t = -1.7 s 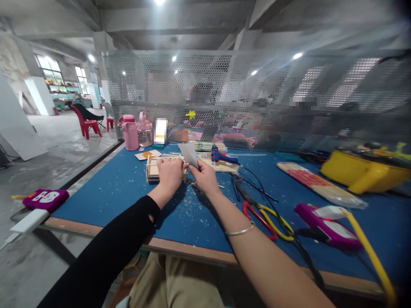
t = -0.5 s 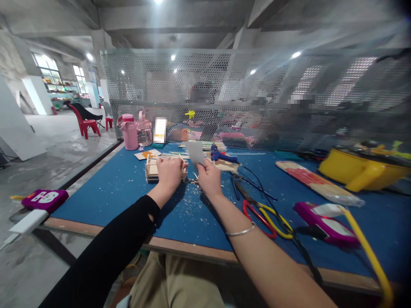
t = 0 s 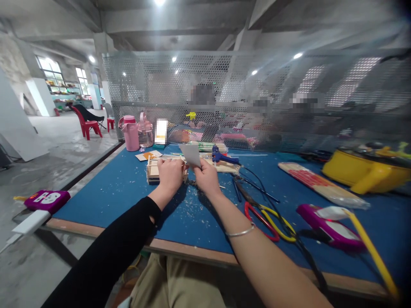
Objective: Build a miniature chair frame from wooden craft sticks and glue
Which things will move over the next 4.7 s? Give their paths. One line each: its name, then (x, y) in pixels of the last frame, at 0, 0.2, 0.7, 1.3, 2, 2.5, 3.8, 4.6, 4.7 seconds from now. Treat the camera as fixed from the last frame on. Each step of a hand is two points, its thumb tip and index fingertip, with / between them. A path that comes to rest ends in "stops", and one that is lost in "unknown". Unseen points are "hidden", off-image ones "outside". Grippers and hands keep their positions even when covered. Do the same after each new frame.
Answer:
grey sandpaper sheet: (191, 155) (192, 157) (190, 159) (191, 159) (188, 156) (188, 157) (186, 162) (187, 167) (188, 163)
right hand: (194, 166)/(187, 161) (194, 169)/(188, 163) (195, 170)/(188, 165) (195, 170)/(188, 166) (194, 169)/(188, 162) (192, 170)/(187, 165) (192, 174)/(186, 167) stops

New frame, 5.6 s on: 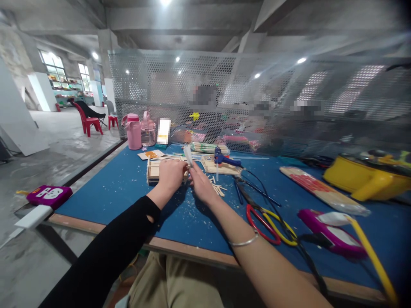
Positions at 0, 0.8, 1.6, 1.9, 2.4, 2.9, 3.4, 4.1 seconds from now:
right hand: (192, 169)/(188, 159) (193, 177)/(185, 164) (194, 175)/(186, 165) (196, 173)/(186, 165) (196, 174)/(182, 163) (190, 181)/(186, 166) (192, 179)/(187, 165) (196, 175)/(185, 161)

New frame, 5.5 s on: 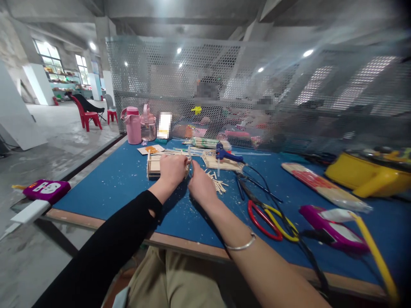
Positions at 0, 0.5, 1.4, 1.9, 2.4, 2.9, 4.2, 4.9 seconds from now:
right hand: (194, 177)/(191, 161) (196, 168)/(188, 156) (197, 170)/(187, 157) (194, 173)/(190, 160) (194, 171)/(189, 160) (192, 173)/(188, 163) (196, 167)/(188, 158) (196, 168)/(187, 158)

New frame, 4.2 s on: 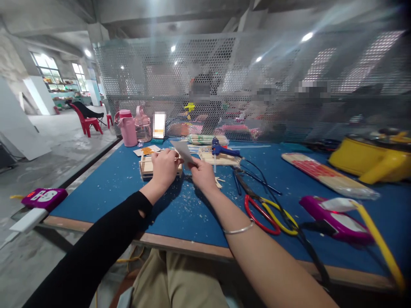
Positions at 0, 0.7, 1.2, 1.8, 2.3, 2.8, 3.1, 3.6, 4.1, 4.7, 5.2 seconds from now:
grey sandpaper sheet: (183, 152) (182, 152) (181, 152) (210, 147) (200, 150) (196, 151) (197, 155) (202, 155) (198, 149) (197, 157) (201, 156)
left hand: (180, 159)/(177, 158) (180, 159)/(176, 160) (180, 158)/(177, 159) (175, 151)/(174, 152) (137, 159)/(138, 164) (144, 156)/(143, 165) (139, 155)/(140, 161) (180, 167)/(174, 171) (156, 178)/(156, 168) (147, 160)/(151, 164) (159, 173)/(159, 162)
right hand: (190, 165)/(181, 156) (190, 165)/(181, 156) (191, 164)/(181, 155) (207, 158)/(204, 155) (193, 159)/(192, 156) (188, 160)/(188, 157) (193, 162)/(191, 159) (196, 161)/(196, 157) (192, 159)/(192, 155) (194, 165)/(191, 162) (196, 162)/(195, 158)

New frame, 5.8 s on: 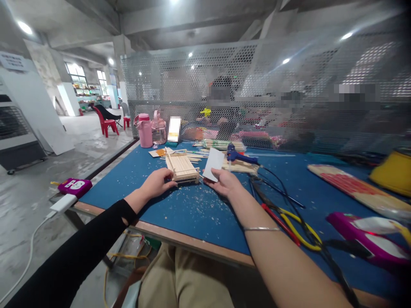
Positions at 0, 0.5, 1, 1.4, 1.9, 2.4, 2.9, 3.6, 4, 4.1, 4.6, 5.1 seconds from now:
grey sandpaper sheet: (213, 164) (211, 155) (211, 155) (213, 151) (204, 150) (222, 157) (203, 154) (200, 157) (195, 158) stops
miniature wooden chair frame: (182, 168) (182, 168) (182, 168) (186, 167) (181, 170) (180, 174) (178, 169) (175, 168) stops
left hand: (177, 183)/(173, 181) (178, 173)/(176, 173) (176, 170)/(180, 177) (183, 163)/(182, 161) (189, 169)/(189, 171) (189, 178)/(189, 174) (200, 176)/(196, 169) (197, 169)/(193, 167) stops
right hand: (208, 170)/(209, 166) (210, 165)/(205, 157) (210, 165)/(204, 160) (209, 162)/(203, 158) (201, 162)/(195, 159) (215, 162)/(212, 161) (205, 167)/(199, 162) (203, 171)/(198, 173) (201, 175)/(195, 169) (201, 174)/(196, 169) (200, 174)/(195, 171) (201, 177)/(197, 173)

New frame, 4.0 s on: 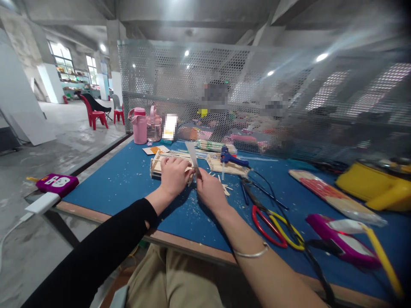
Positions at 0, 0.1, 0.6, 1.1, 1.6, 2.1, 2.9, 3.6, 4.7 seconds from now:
grey sandpaper sheet: (193, 157) (194, 156) (194, 156) (191, 157) (192, 156) (191, 155) (208, 156) (210, 154) (193, 158)
short thin wooden stick: hidden hidden hidden hidden hidden hidden (199, 178) (199, 176) (189, 167)
right hand: (198, 175)/(192, 169) (198, 174)/(192, 168) (197, 174)/(191, 171) (197, 177)/(193, 173) (197, 176)/(194, 174) (197, 175)/(193, 174) (208, 174)/(206, 173) (210, 172)/(207, 171) (200, 171)/(193, 165)

